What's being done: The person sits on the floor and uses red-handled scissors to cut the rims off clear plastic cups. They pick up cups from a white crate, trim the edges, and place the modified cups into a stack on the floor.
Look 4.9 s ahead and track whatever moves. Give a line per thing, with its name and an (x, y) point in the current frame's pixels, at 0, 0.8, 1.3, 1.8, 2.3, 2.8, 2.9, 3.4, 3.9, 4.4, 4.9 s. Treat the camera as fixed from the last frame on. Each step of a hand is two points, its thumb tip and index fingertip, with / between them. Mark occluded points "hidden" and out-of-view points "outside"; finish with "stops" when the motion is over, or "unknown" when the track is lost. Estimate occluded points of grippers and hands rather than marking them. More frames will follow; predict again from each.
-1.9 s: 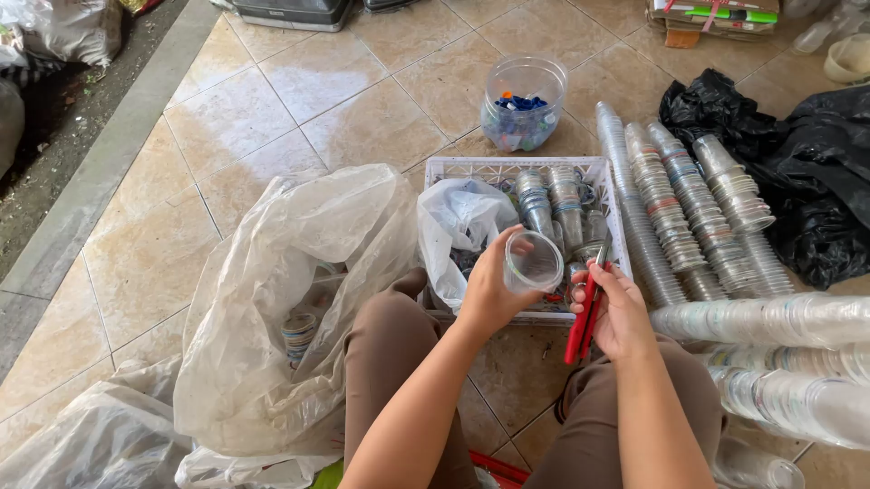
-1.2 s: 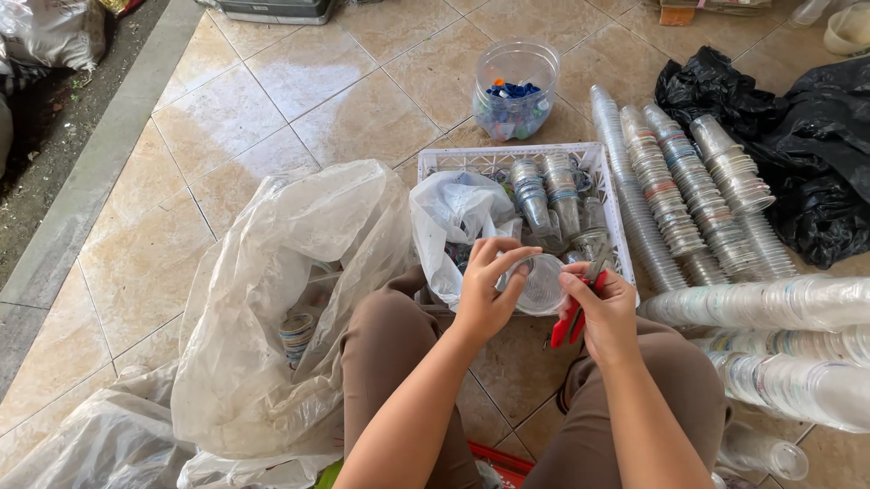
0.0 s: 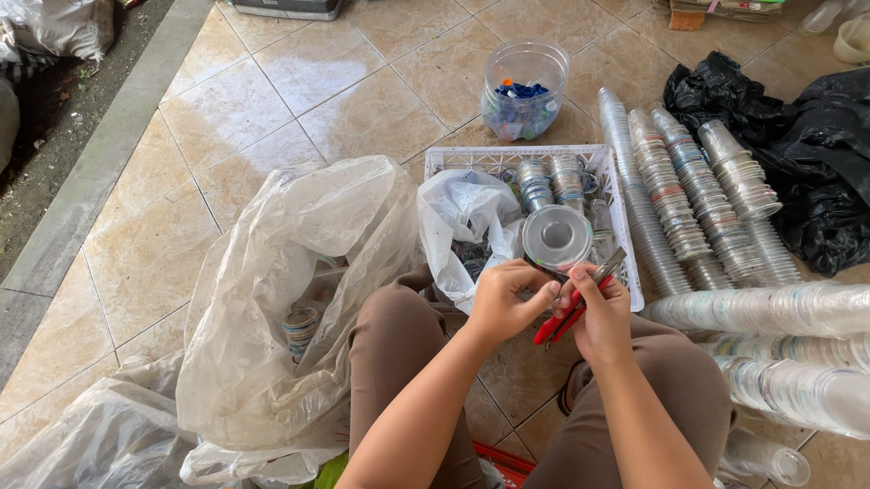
clear plastic cup: (556, 239) (514, 208) (532, 215) (538, 215) (516, 212) (554, 240) (553, 242) (555, 250) (549, 263) (524, 253) (513, 247)
red-handled cutter: (576, 299) (549, 284) (547, 282) (547, 284) (548, 282) (571, 311) (571, 308) (580, 310) (583, 312) (570, 309) (557, 313)
left hand: (554, 285)/(545, 299) (516, 240)/(520, 247) (517, 246)/(521, 261) (524, 248)/(521, 264) (501, 241)/(512, 259) (540, 262)/(544, 284) (542, 264)/(544, 286) (540, 273)/(543, 291) (542, 298)/(549, 228) (550, 275)/(512, 226) (541, 265)/(503, 222)
right hand: (578, 269)/(574, 275) (553, 278)/(545, 270) (549, 283)/(551, 272) (545, 289)/(550, 281) (556, 290)/(561, 308) (553, 272)/(559, 280) (553, 274)/(560, 285) (573, 266)/(582, 262) (570, 275)/(578, 262) (587, 273)/(565, 277) (565, 278)/(545, 286)

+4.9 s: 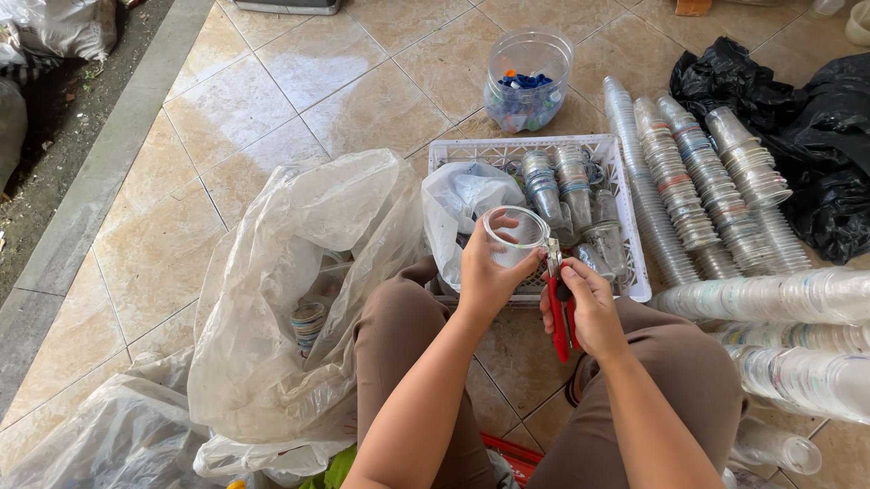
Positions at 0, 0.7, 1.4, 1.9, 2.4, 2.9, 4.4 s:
left hand: (543, 253)/(504, 210) (545, 265)/(507, 226) (550, 262)/(509, 226) (553, 263)/(512, 226) stops

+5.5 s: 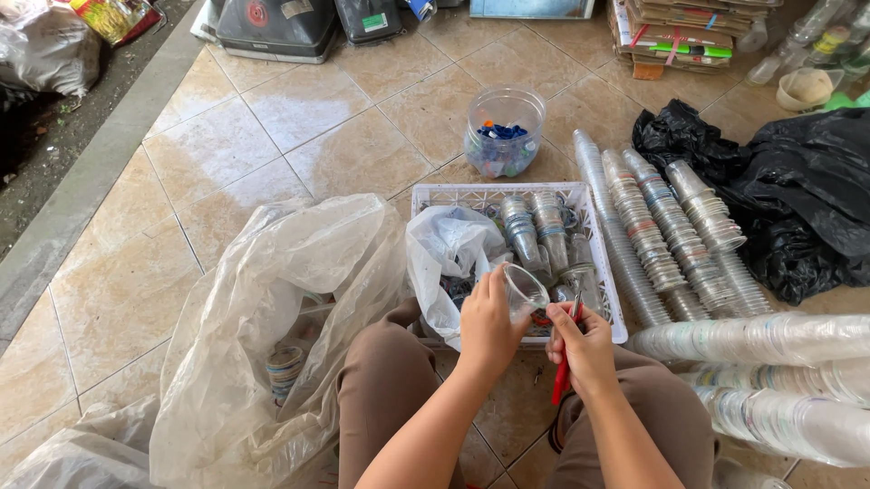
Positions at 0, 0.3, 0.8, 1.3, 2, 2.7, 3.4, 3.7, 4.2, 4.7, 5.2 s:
clear plastic cup: (522, 292) (476, 276) (479, 284) (523, 282) (443, 267) (518, 298) (535, 300) (543, 306) (527, 305) (546, 318) (541, 310)
red-handled cutter: (567, 348) (540, 332) (528, 325) (570, 325) (507, 312) (564, 353) (582, 357) (593, 363) (595, 356) (588, 340) (586, 332)
left hand: (524, 313)/(506, 265) (503, 295)/(460, 261) (510, 309)/(476, 263) (552, 307)/(513, 258) (477, 274)/(438, 248) (532, 326)/(504, 264) (536, 339)/(520, 265) (541, 337)/(530, 269) (553, 341)/(526, 261) (566, 367)/(552, 285) (566, 357)/(539, 276)
right hand: (553, 307)/(552, 311) (533, 283)/(534, 286) (528, 286)/(523, 277) (551, 295)/(560, 293) (496, 286)/(499, 268) (542, 337)/(541, 330) (564, 330)/(562, 332) (574, 334)/(568, 335) (630, 316)/(580, 349) (608, 314)/(570, 334) (611, 311)/(580, 342)

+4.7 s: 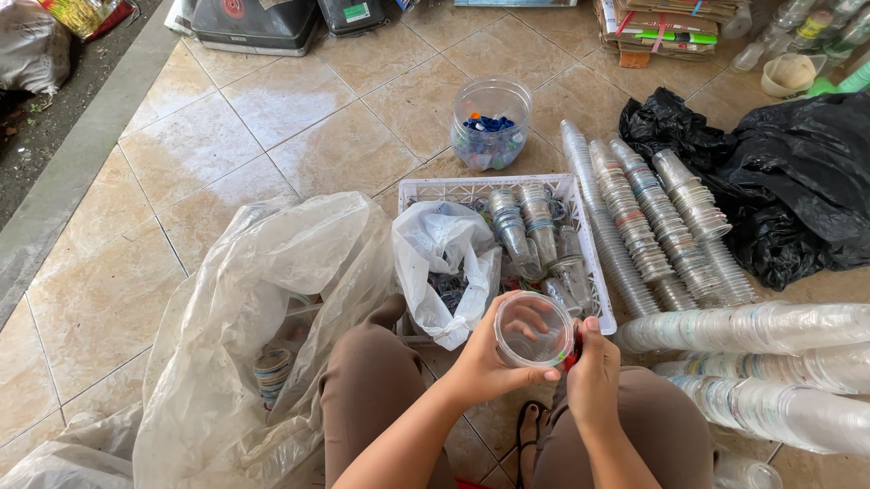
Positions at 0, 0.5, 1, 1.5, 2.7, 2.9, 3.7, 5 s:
clear plastic cup: (531, 331) (526, 323) (527, 324) (524, 321) (524, 314) (530, 324) (515, 320) (501, 312)
red-handled cutter: (575, 349) (573, 341) (570, 340) (567, 344) (573, 360) (577, 359) (572, 367) (558, 338)
left hand: (553, 382)/(537, 297) (553, 372)/(524, 288) (554, 373)/(527, 290) (551, 368)/(525, 289) (539, 354)/(511, 274) (538, 358)/(523, 282) (539, 363)/(516, 292) (523, 344)/(501, 278)
right hand: (595, 323)/(557, 343) (598, 320)/(567, 352) (592, 318)/(559, 338) (589, 319)/(562, 345) (614, 310)/(558, 322) (605, 309)/(557, 309) (601, 313)/(557, 311) (542, 343)/(544, 319)

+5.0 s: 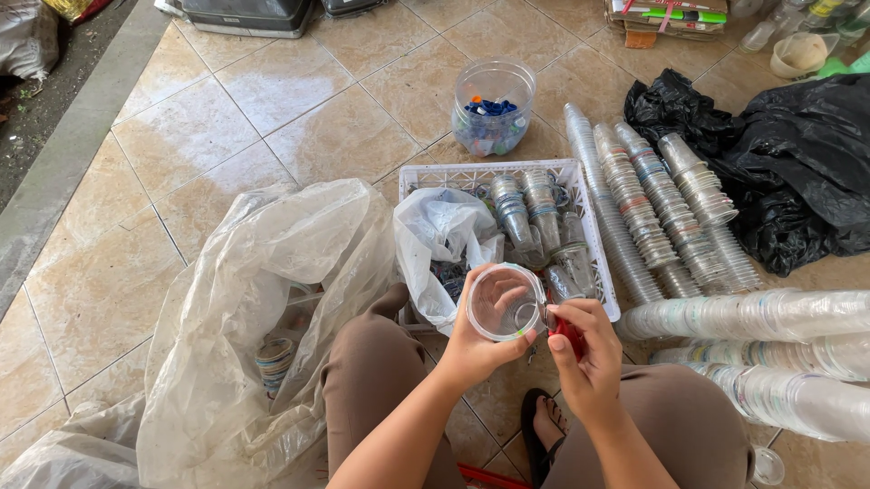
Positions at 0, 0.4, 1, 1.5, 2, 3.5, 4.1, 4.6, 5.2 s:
clear plastic cup: (506, 304) (504, 305) (510, 319) (506, 323) (504, 318) (507, 330) (496, 323) (489, 315) (502, 321)
red-handled cutter: (564, 330) (564, 330) (573, 332) (571, 339) (563, 343) (572, 349) (565, 354) (561, 349) (571, 345)
left hand: (528, 337)/(506, 269) (527, 340)/(500, 269) (529, 353)/(513, 282) (530, 388)/(507, 282) (523, 362)/(505, 282) (523, 368)/(512, 298) (522, 362)/(496, 289) (515, 347)/(488, 279) (526, 352)/(501, 291)
right hand: (548, 336)/(550, 311) (546, 336)/(550, 310) (557, 341)/(556, 317) (559, 347)/(553, 324) (552, 354)/(549, 328) (552, 356)/(559, 331) (543, 364)/(553, 337) (536, 354)/(549, 327) (542, 351)/(556, 322)

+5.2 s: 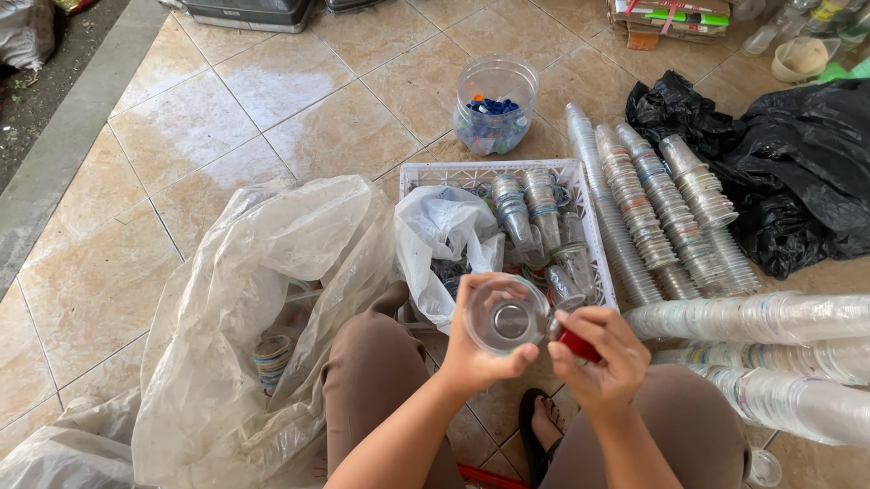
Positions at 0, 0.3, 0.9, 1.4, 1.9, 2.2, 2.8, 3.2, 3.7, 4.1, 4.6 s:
clear plastic cup: (507, 315) (505, 314) (508, 321) (514, 318) (523, 324) (510, 324) (428, 313) (449, 290) (471, 290) (500, 300) (495, 306)
red-handled cutter: (575, 341) (583, 343) (579, 340) (588, 335) (588, 334) (583, 333) (562, 267) (526, 285) (537, 321) (550, 325) (549, 326)
left hand: (531, 347)/(507, 285) (531, 347)/(504, 279) (530, 362)/(511, 284) (537, 350)/(514, 280) (544, 355)/(530, 289) (527, 363)/(521, 290) (434, 347)/(449, 276) (474, 328)/(454, 255) (486, 326)/(477, 265) (530, 341)/(494, 263) (528, 341)/(482, 271)
right hand: (546, 347)/(560, 318) (559, 350)/(569, 323) (559, 346)/(561, 321) (588, 339)/(579, 319) (564, 325)/(561, 313) (553, 327)/(550, 334) (540, 242)/(544, 250) (508, 254)/(495, 261) (550, 300)/(523, 322) (564, 308)/(539, 319) (562, 311)/(540, 320)

